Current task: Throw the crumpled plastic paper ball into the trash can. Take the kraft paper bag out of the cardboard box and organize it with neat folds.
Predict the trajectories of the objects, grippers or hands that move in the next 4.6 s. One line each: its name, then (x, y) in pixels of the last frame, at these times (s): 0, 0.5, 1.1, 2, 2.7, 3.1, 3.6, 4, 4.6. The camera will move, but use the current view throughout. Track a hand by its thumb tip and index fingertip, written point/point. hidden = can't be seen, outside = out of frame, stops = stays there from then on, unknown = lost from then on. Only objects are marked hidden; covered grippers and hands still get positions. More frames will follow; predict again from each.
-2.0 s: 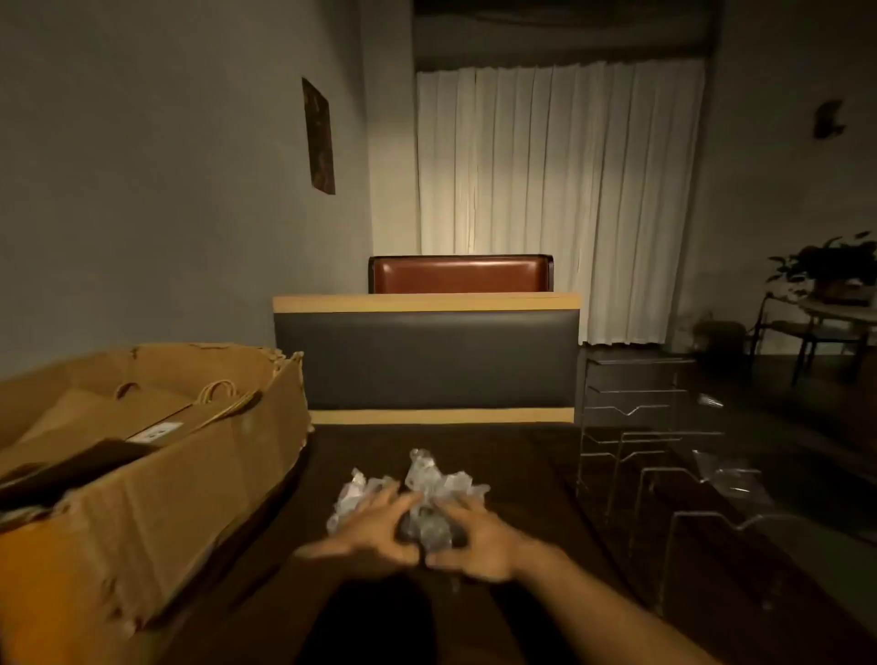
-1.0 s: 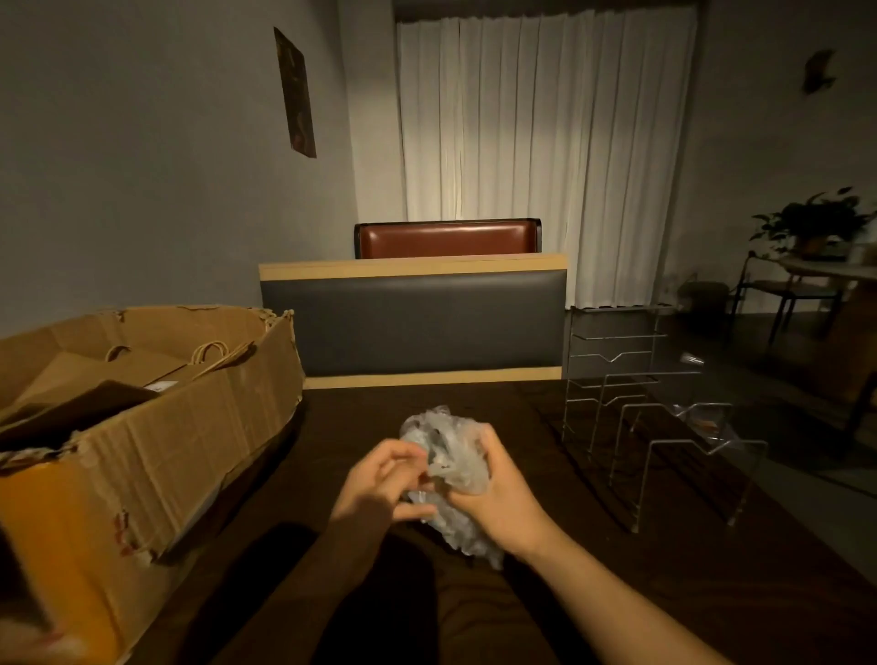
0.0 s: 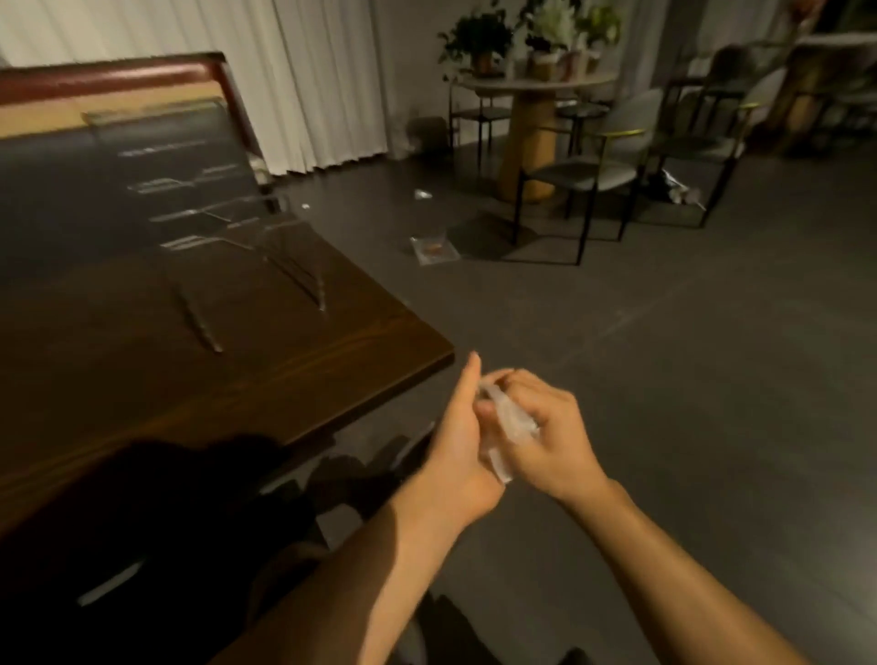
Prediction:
crumpled plastic ball: (507, 422) (470, 466) (430, 448) (430, 448) hidden hidden hidden hidden hidden
left hand: (485, 365)/(521, 377) (461, 430)/(476, 443) (415, 424)/(416, 429) outside unknown
right hand: (482, 402)/(497, 416) (480, 456)/(475, 438) (469, 443)/(477, 419) outside outside outside unknown

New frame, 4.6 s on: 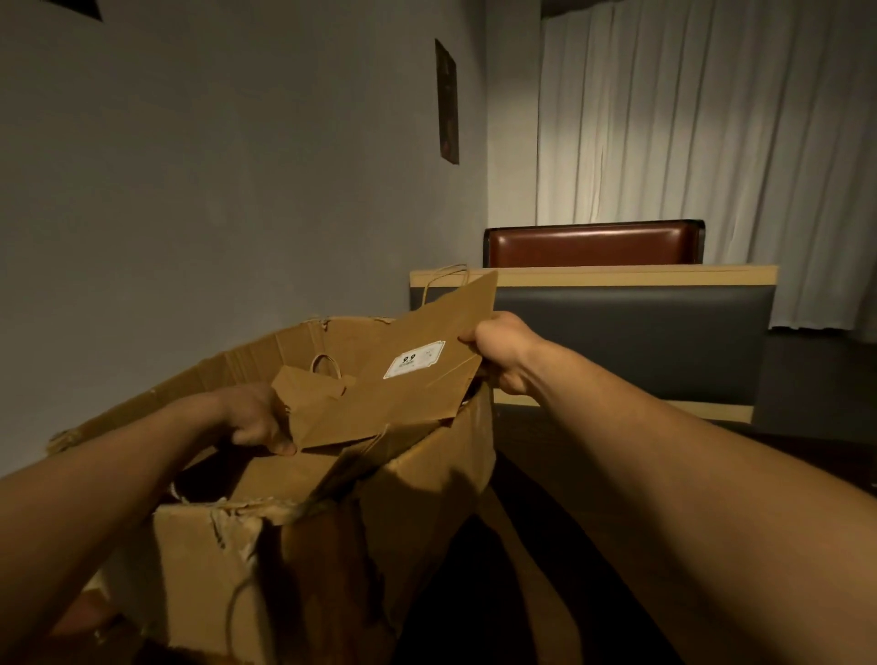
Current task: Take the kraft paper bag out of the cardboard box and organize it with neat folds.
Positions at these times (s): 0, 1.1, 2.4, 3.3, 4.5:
stack of wide kraft paper bags: (408, 373) (606, 363) (666, 579) (675, 585) (655, 601)
left hand: (290, 451)/(278, 438) (634, 478)/(740, 410) (547, 514)/(562, 518) (571, 519)/(573, 509) (547, 500)/(554, 514)
right hand: (466, 337)/(457, 333) (694, 353)/(677, 326) (787, 570)/(778, 535) (802, 549)/(776, 536) (714, 553)/(704, 559)

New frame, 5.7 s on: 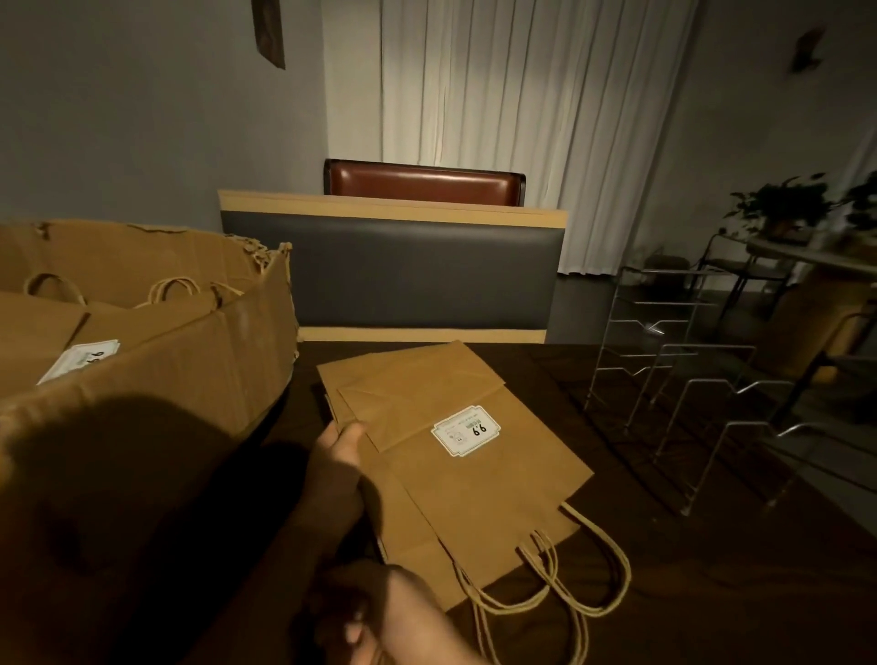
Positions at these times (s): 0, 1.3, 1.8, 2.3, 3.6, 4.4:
stack of wide kraft paper bags: (452, 459) (481, 379) (477, 362) (498, 394) hidden (473, 359)
wide kraft paper bags with label: (58, 343) (58, 343) (58, 343) hidden (59, 351) (31, 337)
left hand: (364, 424)/(370, 420) (430, 456)/(416, 417) (435, 431)/(415, 389) (476, 413)/(468, 386) outside outside
right hand: (349, 552)/(334, 555) (531, 442)/(552, 405) (521, 419)/(549, 375) (531, 401)/(532, 375) (169, 344)/(182, 348) (165, 352)/(182, 350)

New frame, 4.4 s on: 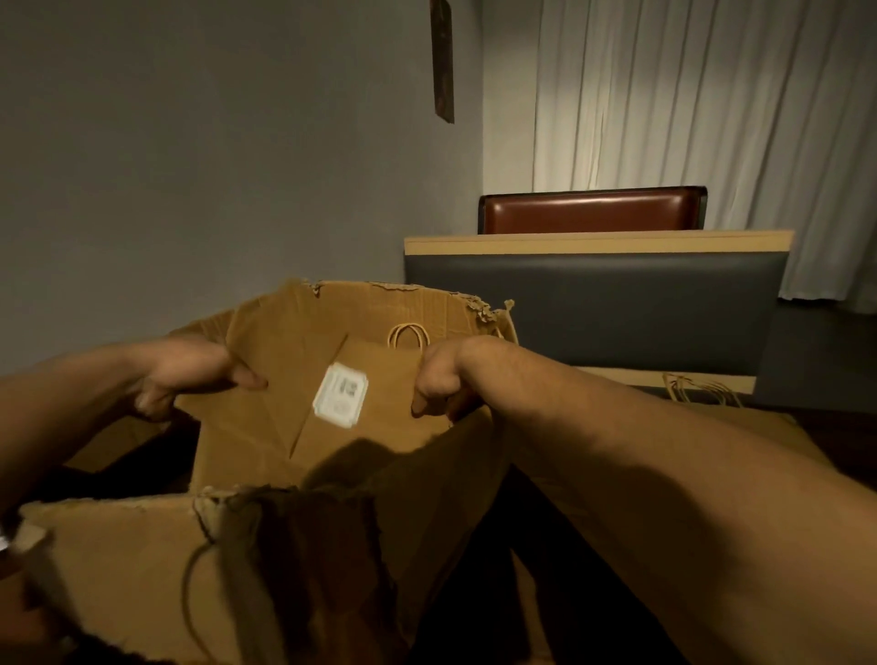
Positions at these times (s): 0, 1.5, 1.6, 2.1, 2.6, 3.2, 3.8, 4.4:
wide kraft paper bags with label: (329, 391) (866, 589) outside (805, 602) (837, 561) (731, 473) (756, 438) (756, 438)
narrow kraft paper bag: hidden hidden hidden (639, 603) (632, 590) (639, 580) (708, 522) (609, 538)
left hand: (266, 387)/(270, 387) (630, 565)/(642, 566) (640, 580)/(640, 562) (643, 553)/(681, 612) (615, 561)/(609, 544) (603, 555)/(612, 540) (669, 573)/(597, 486) (557, 552)/(571, 531)
right hand: (416, 407)/(423, 403) outside outside outside/(870, 566) outside (787, 469)/(787, 451) (786, 584)/(750, 509) (647, 564)/(628, 491)

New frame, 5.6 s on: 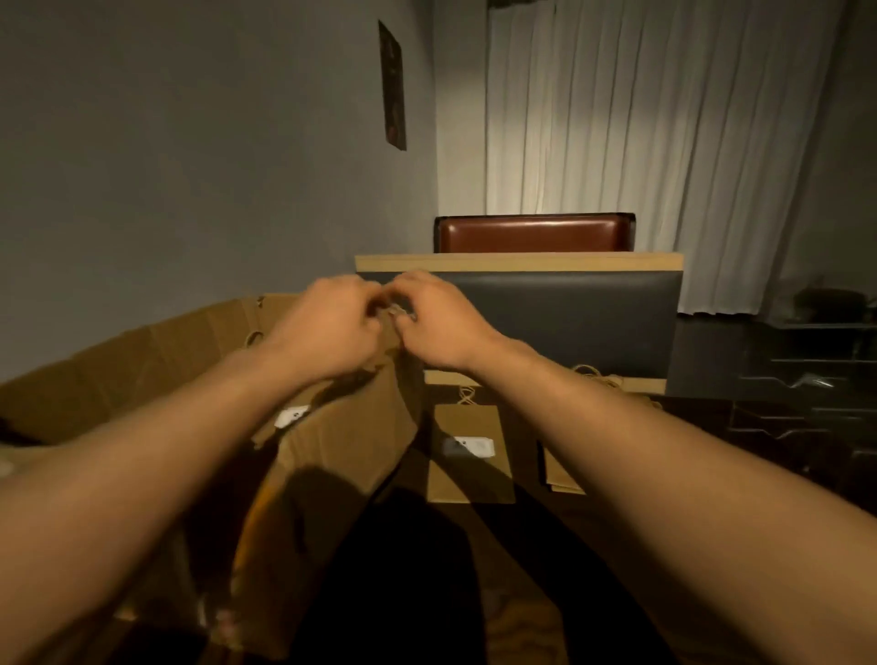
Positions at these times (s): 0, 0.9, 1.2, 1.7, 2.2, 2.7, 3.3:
bunch of narrow kraft paper bags: (285, 418) (271, 400) (279, 393) (282, 383) (280, 382) (254, 329) (407, 259)
left hand: (376, 315)/(391, 300) (238, 439)/(234, 437) (259, 426)/(240, 430) (267, 419)/(261, 423) (278, 417)/(269, 416) (251, 333)/(261, 314) (405, 247)/(405, 232)
right hand: (400, 317)/(381, 297) (325, 405)/(334, 409) (330, 397)/(337, 401) (345, 383)/(343, 391) (332, 378)/(337, 378) (310, 317)/(368, 287) (462, 234)/(475, 222)

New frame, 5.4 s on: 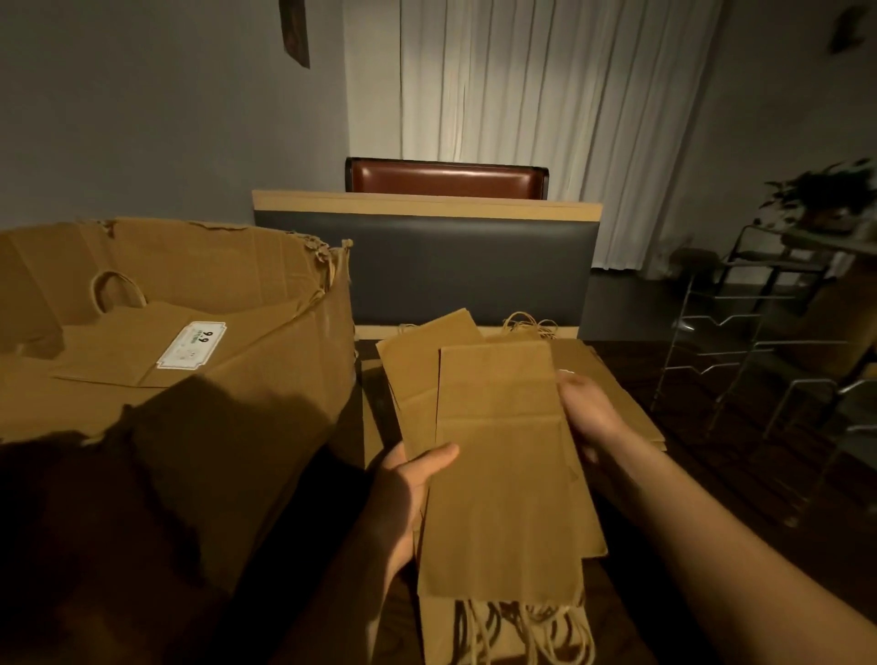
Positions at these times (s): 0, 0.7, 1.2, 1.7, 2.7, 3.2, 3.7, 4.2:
bunch of narrow kraft paper bags: (493, 466) (511, 472) (511, 466) (485, 463) (530, 460) (525, 464) (527, 463) (547, 459)
left hand: (469, 445)/(421, 423) (468, 445)/(461, 444) (470, 456)/(458, 459) (455, 433)/(436, 435) (459, 440)/(442, 431) (455, 441)/(441, 435) (448, 439)/(429, 431) (408, 413)/(410, 390)
right hand: (544, 371)/(529, 392) (554, 435)/(546, 442) (594, 450)/(554, 458) (619, 405)/(605, 392) (566, 441)/(560, 415) stops

